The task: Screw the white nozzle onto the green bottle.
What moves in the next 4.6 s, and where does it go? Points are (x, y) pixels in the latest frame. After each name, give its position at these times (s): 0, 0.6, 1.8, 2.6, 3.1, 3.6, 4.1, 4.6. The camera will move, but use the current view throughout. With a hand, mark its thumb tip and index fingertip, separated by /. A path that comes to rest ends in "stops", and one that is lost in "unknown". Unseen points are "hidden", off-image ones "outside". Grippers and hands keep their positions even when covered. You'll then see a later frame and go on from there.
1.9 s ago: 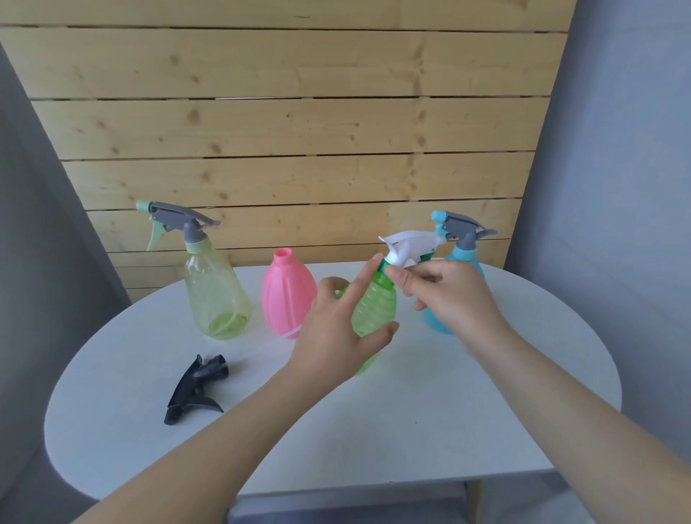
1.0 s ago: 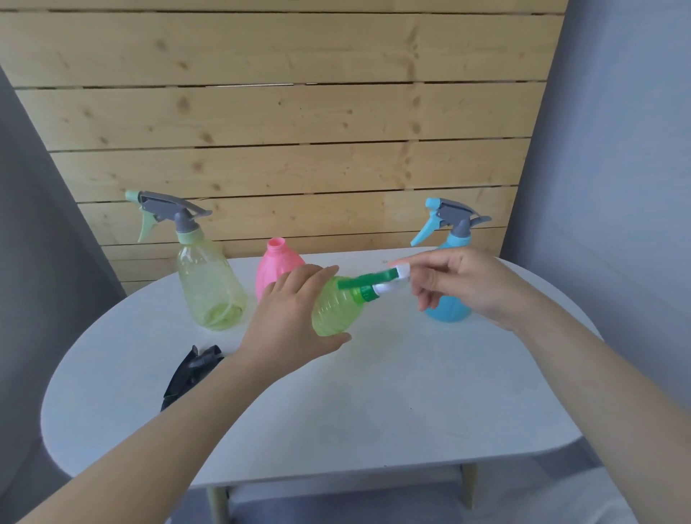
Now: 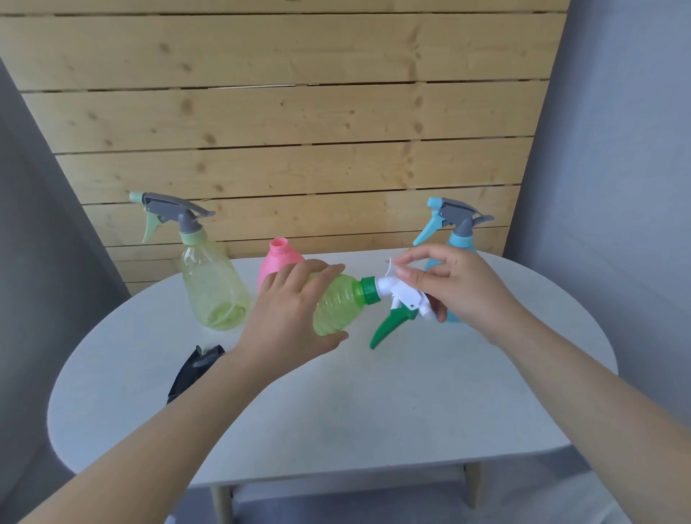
white nozzle with green trigger: (405, 294) (393, 276) (391, 276) (394, 285) (394, 285) (400, 263) (397, 289) (393, 290)
left hand: (342, 337)/(337, 267) (338, 339)/(327, 273) (339, 333)/(333, 266) (340, 332)/(330, 264) (339, 343)/(337, 274) (338, 332)/(335, 265) (340, 350)/(343, 279) (328, 330)/(328, 261)
right hand: (396, 268)/(391, 264) (404, 258)/(393, 285) (392, 287)/(387, 262) (409, 298)/(383, 262) (402, 274)/(399, 287) (405, 266)/(408, 226) (403, 288)/(397, 271) (394, 272)/(412, 307)

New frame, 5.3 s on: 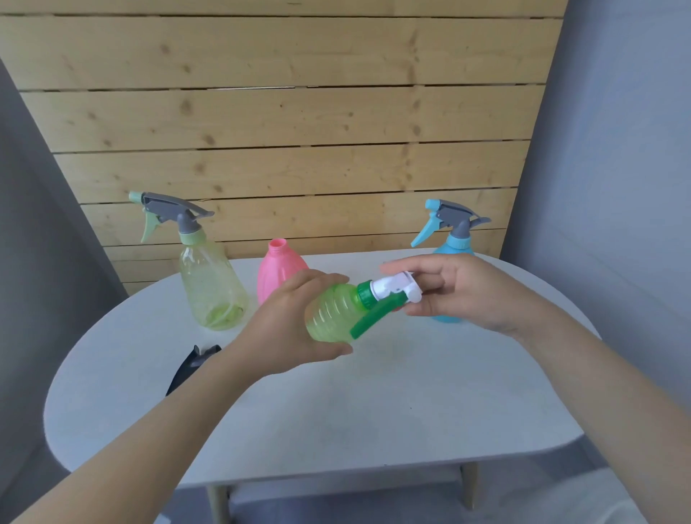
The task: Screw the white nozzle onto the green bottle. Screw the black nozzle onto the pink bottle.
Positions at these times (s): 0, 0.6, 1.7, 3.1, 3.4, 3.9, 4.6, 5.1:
green ribbed bottle: (330, 316) (359, 317) (376, 325) (366, 284) (364, 287) (350, 305) stops
white nozzle with green trigger: (398, 287) (394, 250) (351, 227) (353, 222) (353, 225) (340, 230) stops
black spray nozzle: (189, 367) (189, 367) (189, 367) (189, 367) (189, 367) (189, 367) (192, 377) (202, 388)
left hand: (353, 349)/(351, 276) (382, 345)/(365, 246) (406, 323)/(363, 262) (389, 293)/(355, 260) (387, 300)/(345, 261) (328, 303)/(323, 293) (223, 370)/(214, 338) (257, 373)/(268, 337)
right hand: (402, 309)/(380, 270) (384, 270)/(386, 273) (366, 262)/(363, 260) (400, 281)/(386, 274) (400, 289)/(381, 289) (360, 304)/(355, 307) (275, 350)/(268, 349) (268, 364)/(268, 341)

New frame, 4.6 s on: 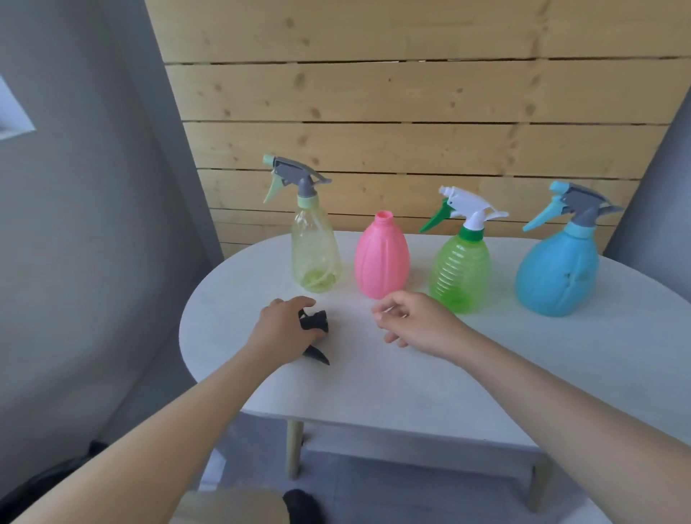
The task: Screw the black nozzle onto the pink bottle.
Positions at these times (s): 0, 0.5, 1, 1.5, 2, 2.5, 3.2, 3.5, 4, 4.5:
black spray nozzle: (310, 326) (346, 330) (435, 265) (465, 244) (512, 189) (584, 148) (490, 194) (487, 216) (482, 223) (485, 237)
pink bottle: (381, 258) (381, 258) (381, 258) (386, 261) (381, 286) (395, 290) (432, 291) (444, 304) (444, 303) (429, 296)
left hand: (322, 327)/(313, 298) (362, 333)/(377, 301) (388, 247)/(350, 224) (403, 262)/(369, 227) (403, 294)/(368, 246) (402, 315)/(399, 249) (459, 312)/(435, 246) (472, 321)/(447, 259) (473, 320)/(444, 262) (451, 323)/(430, 259)
right hand: (379, 315)/(371, 313) (373, 327)/(369, 306) (442, 283)/(445, 275) (464, 265)/(471, 257) (502, 231)/(508, 222) (532, 201)/(548, 187) (458, 242)/(451, 229) (448, 253)/(464, 240) (442, 256)/(449, 244) (475, 239)/(482, 198)

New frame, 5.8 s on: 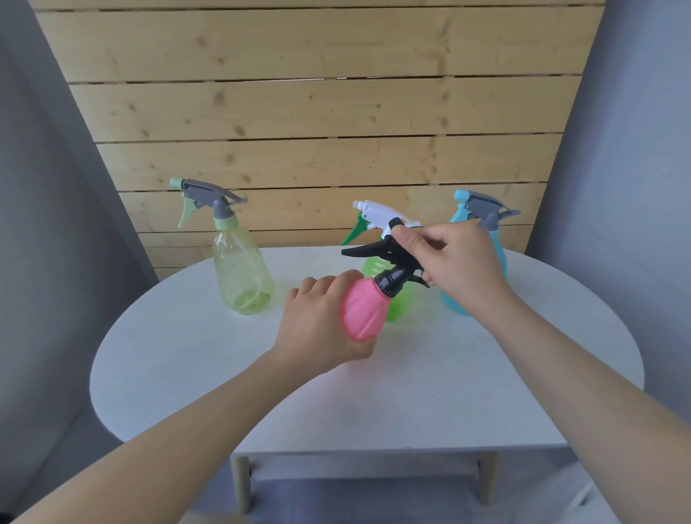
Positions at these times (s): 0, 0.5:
black spray nozzle: (396, 252) (284, 219)
pink bottle: (362, 311) (303, 294)
left hand: (374, 337)/(360, 273) (325, 294)/(291, 252)
right hand: (396, 221)/(398, 244) (351, 259)/(352, 239)

